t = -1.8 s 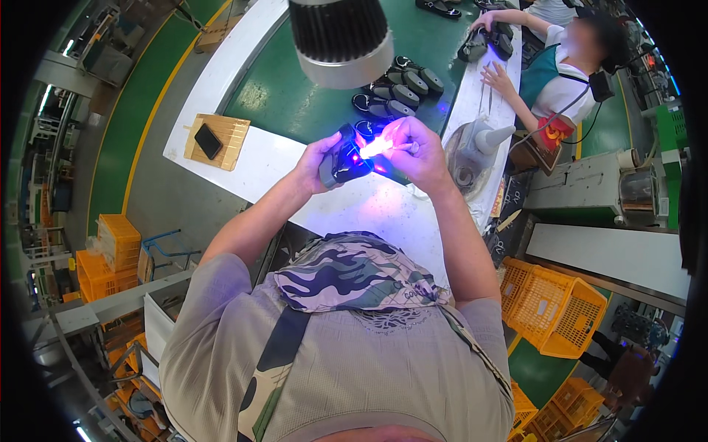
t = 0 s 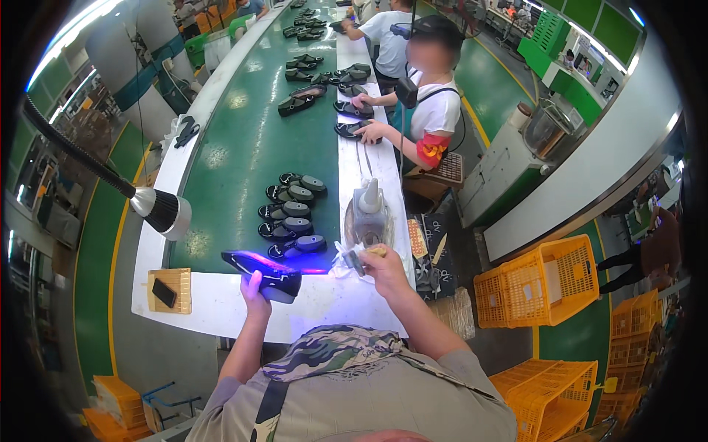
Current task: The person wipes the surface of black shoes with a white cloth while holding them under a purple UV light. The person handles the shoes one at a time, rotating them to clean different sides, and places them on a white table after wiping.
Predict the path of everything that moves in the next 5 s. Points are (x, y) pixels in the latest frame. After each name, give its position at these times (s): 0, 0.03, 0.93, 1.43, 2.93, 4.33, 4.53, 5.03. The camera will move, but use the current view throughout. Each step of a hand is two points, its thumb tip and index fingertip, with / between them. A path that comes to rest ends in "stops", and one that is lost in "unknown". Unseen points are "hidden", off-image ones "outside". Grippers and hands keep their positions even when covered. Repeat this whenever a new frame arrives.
glossy black shoe: (263, 275) (261, 278) (161, 372) outside hidden hidden hidden hidden
white cloth with wooden-handled brush: (354, 259) (354, 260) (311, 272) (275, 286) (281, 298) (362, 237) (341, 203) (302, 169)
left hand: (257, 273)/(255, 260) (255, 276)/(254, 264) (160, 378)/(151, 372) outside outside (293, 228)/(293, 240) (291, 241)/(294, 248) (271, 270)/(277, 273)
right hand: (358, 252)/(365, 252) (361, 254)/(367, 254) (314, 264)/(315, 266) (273, 279)/(273, 282) (280, 289)/(287, 291) (366, 236)/(374, 237) (345, 203)/(356, 201) (298, 169)/(309, 169)

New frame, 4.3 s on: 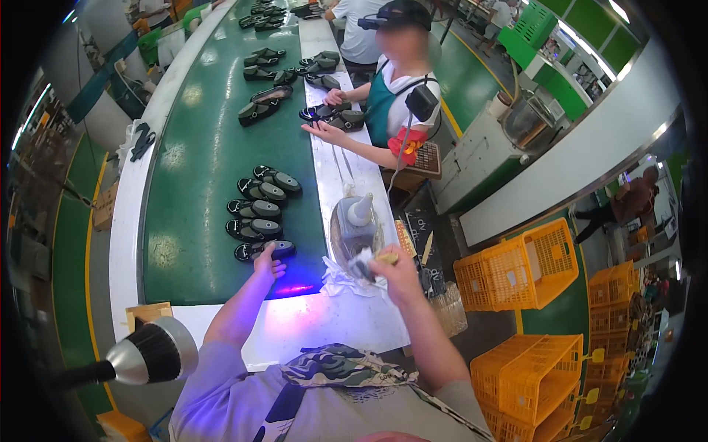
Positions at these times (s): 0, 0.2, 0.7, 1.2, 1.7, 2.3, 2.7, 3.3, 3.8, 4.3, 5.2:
glossy black shoe: (264, 251) (264, 251) (264, 251) (264, 251) (264, 251) (264, 251) (264, 251) (264, 251) (268, 270) (264, 258) (263, 294)
white cloth with wooden-handled brush: (366, 263) (345, 233) (291, 193) (303, 220) (289, 208) (292, 227) (302, 256) (308, 249) (302, 256) (310, 257) (289, 231)
left hand: (273, 244)/(273, 254) (275, 260)/(277, 264) (260, 296)/(266, 297) (274, 296)/(260, 285) (285, 263)/(286, 270) (442, 411)/(462, 380) outside (321, 317)/(325, 306) (266, 254)/(277, 256) (270, 244)/(267, 250) (250, 290)/(264, 280)
right hand: (372, 263)/(380, 261) (351, 234)/(362, 230) (286, 193)/(299, 192) (302, 220)/(311, 215) (292, 211)/(300, 202) (291, 229)/(299, 224) (301, 258)/(309, 253) (308, 249)/(315, 246) (303, 254)/(311, 252) (310, 253)/(318, 253) (296, 227)/(306, 226)

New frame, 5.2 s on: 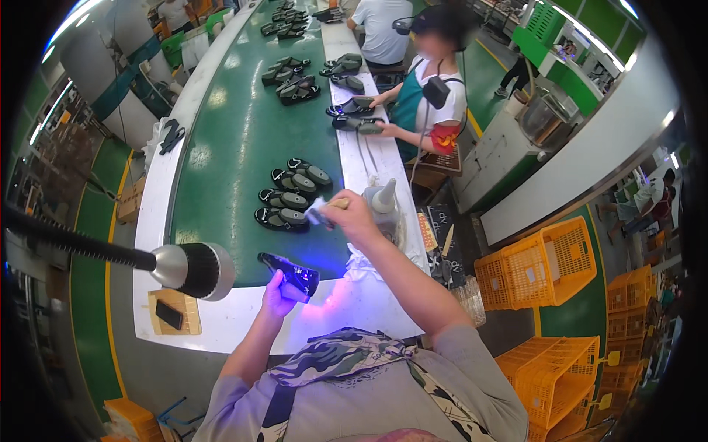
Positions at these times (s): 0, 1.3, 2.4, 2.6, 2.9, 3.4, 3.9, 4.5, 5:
glossy black shoe: (290, 276) (276, 310) (297, 282) (296, 278) (294, 272) (291, 292) (285, 287) (286, 280) (304, 282)
white cloth with wooden-handled brush: (320, 211) (302, 234) (313, 245) (312, 245) (312, 232) (312, 223) (305, 244) (314, 273) (339, 276)
left hand: (277, 271)/(292, 263) (283, 287)/(271, 275) (287, 261)/(285, 244) (290, 264)/(286, 244) (295, 288)/(295, 256) (297, 311)/(304, 272) (286, 285)/(301, 263) (280, 264)/(297, 256) (285, 263)/(302, 252)
right hand: (327, 207)/(336, 207) (305, 235)/(312, 227) (318, 246)/(326, 237) (318, 245)/(328, 237) (318, 234)/(327, 226) (317, 225)/(327, 218) (312, 247)/(321, 241) (321, 274)/(329, 266) (349, 275)/(359, 268)

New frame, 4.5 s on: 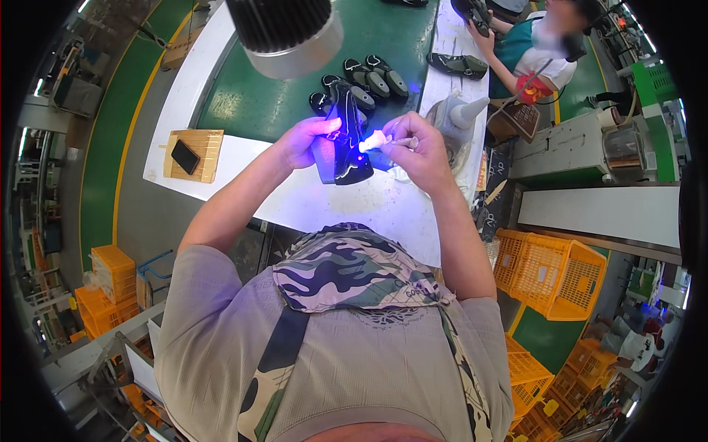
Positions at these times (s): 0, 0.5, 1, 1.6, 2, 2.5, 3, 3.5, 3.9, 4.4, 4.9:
glossy black shoe: (344, 137) (363, 145) (370, 146) (345, 165) (265, 206) (131, 422) (201, 432) outside hidden hidden hidden
glossy black shoe: (322, 104) (322, 104) (322, 104) (322, 104) (322, 104) (322, 104) (322, 104) (322, 104) (338, 127) (359, 114) (362, 110)
white cloth with wooden-handled brush: (378, 143) (405, 157) (418, 144) (407, 153) (392, 126) (292, 146) (306, 156) (395, 160) (452, 197) (435, 171) (463, 180)
left hand: (340, 121)/(359, 122) (344, 124)/(366, 121) (339, 130)/(362, 120) (345, 168)/(330, 143) (286, 188)/(270, 168) (125, 349)/(124, 344) (154, 401)/(153, 405) (258, 169)/(262, 168) (342, 117)/(352, 129) (361, 106)/(362, 114) (361, 120)/(362, 117)
right hand: (386, 146)/(399, 142) (415, 162)/(430, 159) (424, 144)/(433, 145) (416, 150)/(423, 146) (398, 121)/(399, 122) (297, 137)/(296, 138) (311, 149)/(314, 149) (401, 155)/(406, 161) (458, 197)/(461, 201) (442, 170)/(445, 174) (465, 178)/(468, 182)

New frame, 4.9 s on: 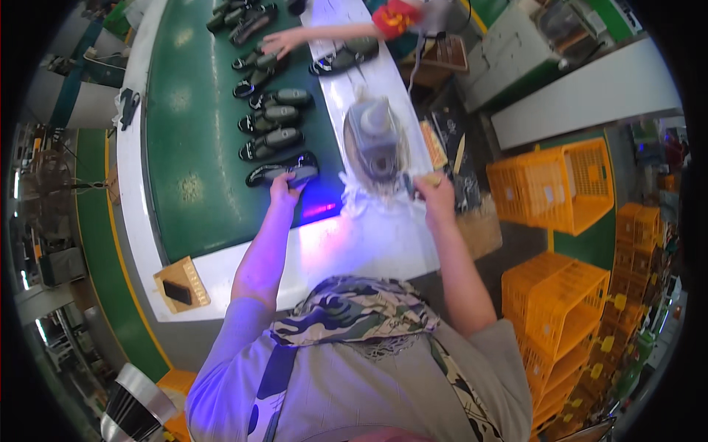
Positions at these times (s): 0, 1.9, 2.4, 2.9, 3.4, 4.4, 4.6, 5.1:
glossy black shoe: (282, 172) (268, 255) (271, 265) (268, 266) (267, 265) (273, 174) (275, 158) (279, 161)
white cloth with wooden-handled brush: (414, 183) (383, 174) (303, 137) (308, 148) (323, 164) (364, 162) (358, 163) (375, 166)
left hand: (292, 172)/(292, 166) (273, 239)/(274, 224) (271, 258)/(275, 244) (271, 260)/(275, 245) (271, 255)/(276, 242) (284, 175)/(288, 161) (285, 159)/(289, 147) (288, 159)/(292, 151)
right hand: (415, 180)/(421, 181) (386, 172)/(390, 169) (318, 129)/(322, 127) (319, 140)/(322, 138) (337, 157)/(336, 154) (376, 158)/(377, 157) (374, 159)/(373, 157) (388, 163)/(386, 161)

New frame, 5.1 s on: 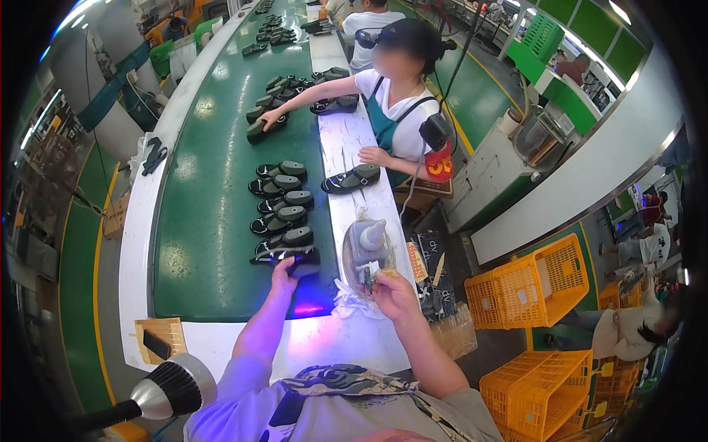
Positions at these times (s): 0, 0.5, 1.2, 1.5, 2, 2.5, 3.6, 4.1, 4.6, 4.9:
glossy black shoe: (285, 259) (264, 314) (265, 320) (265, 320) (265, 320) (263, 319) (298, 352) (296, 370) (296, 354) (296, 337)
white cloth with wooden-handled brush: (368, 274) (353, 275) (320, 262) (326, 280) (327, 288) (332, 287) (317, 293) (295, 305) (302, 330) (309, 320)
left hand: (290, 259)/(294, 253) (265, 318)/(271, 304) (266, 325)/(277, 311) (266, 324)/(277, 311) (265, 323)/(279, 310) (262, 318)/(272, 309) (296, 341)/(282, 327) (287, 354)/(277, 348) (292, 345)/(276, 332) (304, 343)/(286, 321)
right hand: (379, 273)/(377, 271) (366, 272)/(365, 270) (331, 256)/(328, 256) (335, 276)/(333, 276) (336, 281)/(337, 282) (340, 280)/(342, 281) (320, 289)/(325, 280) (297, 303)/(303, 296) (308, 327)/(310, 318) (314, 318)/(320, 311)

